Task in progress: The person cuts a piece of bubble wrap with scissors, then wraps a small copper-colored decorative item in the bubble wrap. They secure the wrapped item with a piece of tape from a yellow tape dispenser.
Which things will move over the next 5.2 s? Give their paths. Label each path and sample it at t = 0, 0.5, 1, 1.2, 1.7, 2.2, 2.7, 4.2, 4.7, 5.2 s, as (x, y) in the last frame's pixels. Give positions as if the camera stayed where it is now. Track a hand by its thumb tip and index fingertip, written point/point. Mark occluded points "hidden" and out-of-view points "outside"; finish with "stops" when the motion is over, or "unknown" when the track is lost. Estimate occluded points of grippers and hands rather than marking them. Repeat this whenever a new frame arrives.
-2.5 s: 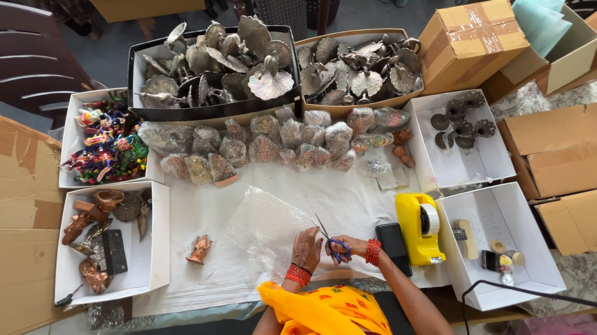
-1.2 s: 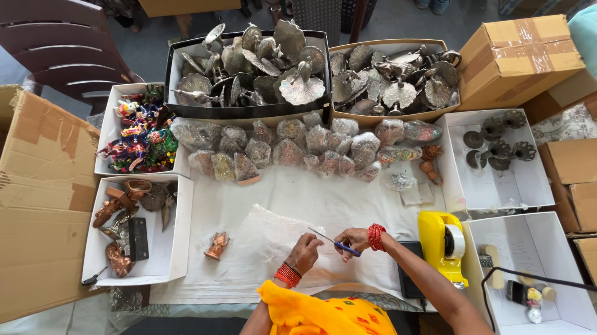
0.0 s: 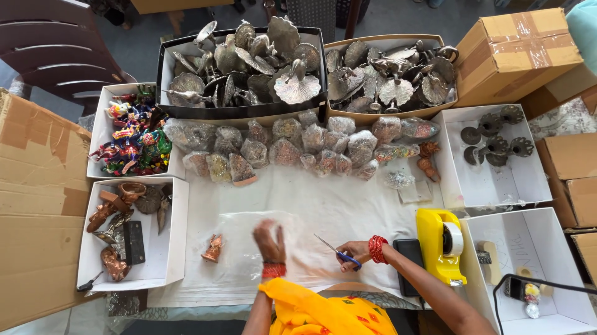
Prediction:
blue-handled scissors: (339, 253) (339, 226) (360, 239) (362, 242) (366, 246) (363, 263) (350, 286) (360, 280) (355, 282) (353, 276)
clear bubble wrap sheet: (271, 244) (300, 231) (304, 235) (304, 243) (308, 241) (310, 239) (307, 244) stops
left hand: (281, 227)/(274, 221) (321, 261)/(314, 227) (347, 260)/(335, 235) (342, 265)/(334, 247) (347, 272)/(337, 261) (338, 262)/(333, 258) (330, 240)/(328, 238) (342, 269)/(340, 265) (341, 269)/(340, 267) (343, 283)/(342, 274)
right hand: (341, 272)/(344, 265) (328, 238)/(333, 230) (347, 248)/(350, 244) (354, 256)/(356, 249) (360, 261)/(368, 251) (348, 273)/(350, 268) (343, 304)/(341, 298) (356, 278)/(357, 294) (350, 289)/(355, 295) (346, 288)/(353, 286)

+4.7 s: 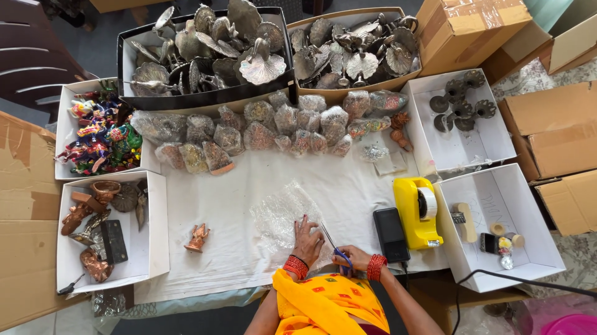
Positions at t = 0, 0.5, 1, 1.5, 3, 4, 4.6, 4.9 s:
blue-handled scissors: (336, 250) (333, 244) (334, 247) (335, 246) (332, 236) (340, 248) (329, 234) (326, 229)
left hand: (322, 241)/(321, 238) (324, 253)/(323, 245) (320, 249)/(322, 242) (321, 249)/(324, 243) (314, 241)/(317, 235) (307, 214)/(297, 210) (307, 221)/(312, 215) (303, 219)/(308, 212)
right hand: (331, 257)/(337, 263) (327, 256)/(335, 255) (330, 262)/(333, 253) (327, 256)/(336, 256) (328, 249)/(333, 246) (333, 255)/(339, 259) (323, 241)/(328, 246) (318, 242)/(328, 240)

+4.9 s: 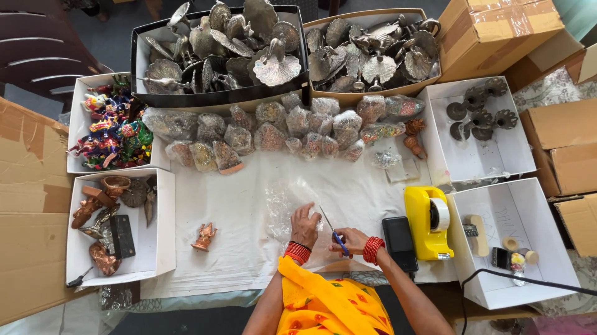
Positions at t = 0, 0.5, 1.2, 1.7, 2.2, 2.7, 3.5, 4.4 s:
blue-handled scissors: (335, 234) (330, 230) (330, 221) (328, 210) (326, 202) (380, 188) (384, 182) (384, 182)
clear bubble wrap sheet: (293, 214) (294, 213) (297, 212) (299, 212) (300, 213) (276, 191) (236, 209) (192, 259)
clear bubble wrap offcut: hidden hidden hidden hidden hidden hidden (310, 193) (493, 217)
left hand: (312, 223)/(318, 216) (304, 223)/(315, 215) (309, 226)/(321, 220) (308, 230)/(330, 217) (314, 234)/(326, 230) (279, 207)/(276, 199) (225, 203)/(209, 206) (219, 244)/(197, 236)
right hand: (327, 248)/(337, 245) (322, 240)/(332, 239) (320, 232)/(331, 228) (320, 219)/(331, 221) (319, 215)/(330, 213) (378, 200)/(396, 187) (329, 192)/(330, 184) (480, 233)/(487, 217)

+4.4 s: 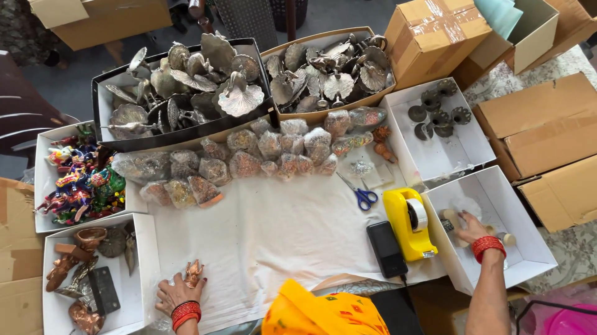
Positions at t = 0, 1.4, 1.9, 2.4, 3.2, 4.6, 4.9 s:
clear bubble wrap sheet: (177, 302) (256, 237) (245, 231) (279, 244) (294, 246) (267, 236) (291, 247)
small copper figurine: (193, 274) (278, 223) (310, 218) (314, 202) stops
left hand: (205, 282)/(181, 278) (284, 234)/(267, 227) (256, 243)/(251, 220) (285, 237)/(287, 228) (287, 232)/(286, 221) (276, 238)/(275, 222) (284, 243)/(271, 221)
right hand: (456, 227)/(459, 210) (296, 219)/(293, 205) (305, 218)/(309, 210) (313, 208)/(308, 199) (327, 243)/(319, 243) (297, 252)/(281, 239) (321, 248)/(303, 230)

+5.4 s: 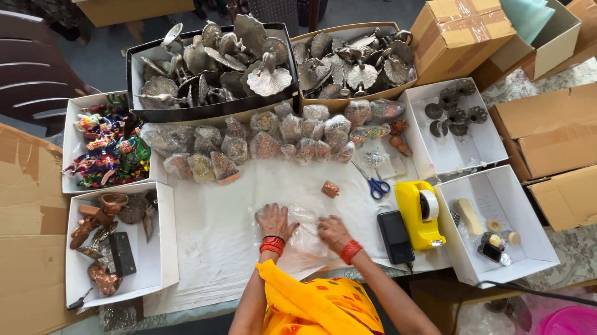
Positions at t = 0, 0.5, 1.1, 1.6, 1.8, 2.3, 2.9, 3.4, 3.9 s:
clear bubble wrap sheet: (298, 231) (290, 226) stops
small clear packet of silver pieces: (375, 158) (375, 158) (372, 156) (382, 143) (385, 140) (376, 140) (382, 137) (378, 143) (375, 149)
left hand: (298, 224)/(284, 209) (310, 231)/(299, 202) (310, 234)/(301, 207) (311, 228)/(303, 201) stops
right hand: (324, 237)/(323, 238) (317, 226)/(313, 218) (376, 167)/(374, 149) (387, 141)/(383, 138) (388, 130)/(382, 132) (379, 148)/(377, 134) (374, 138)/(388, 128) (386, 154)/(384, 129) (377, 155)/(379, 145)

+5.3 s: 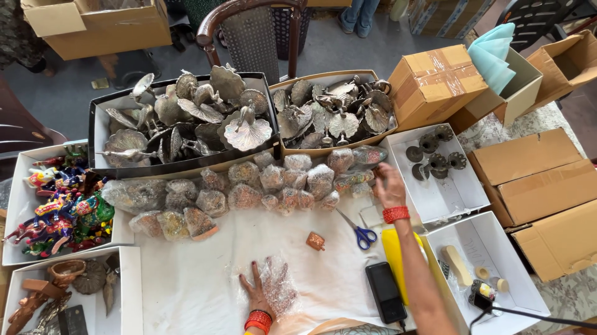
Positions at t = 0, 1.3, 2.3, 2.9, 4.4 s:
larger copper figurine: hidden outside outside outside (294, 280)
left hand: (295, 291)/(285, 262) (297, 298)/(298, 272) (120, 329)/(109, 321) outside (290, 289)/(289, 277)
right hand: (378, 178)/(382, 164) (326, 276)/(328, 269) (311, 304)/(300, 281) (308, 313)/(301, 292) (309, 302)/(305, 291)

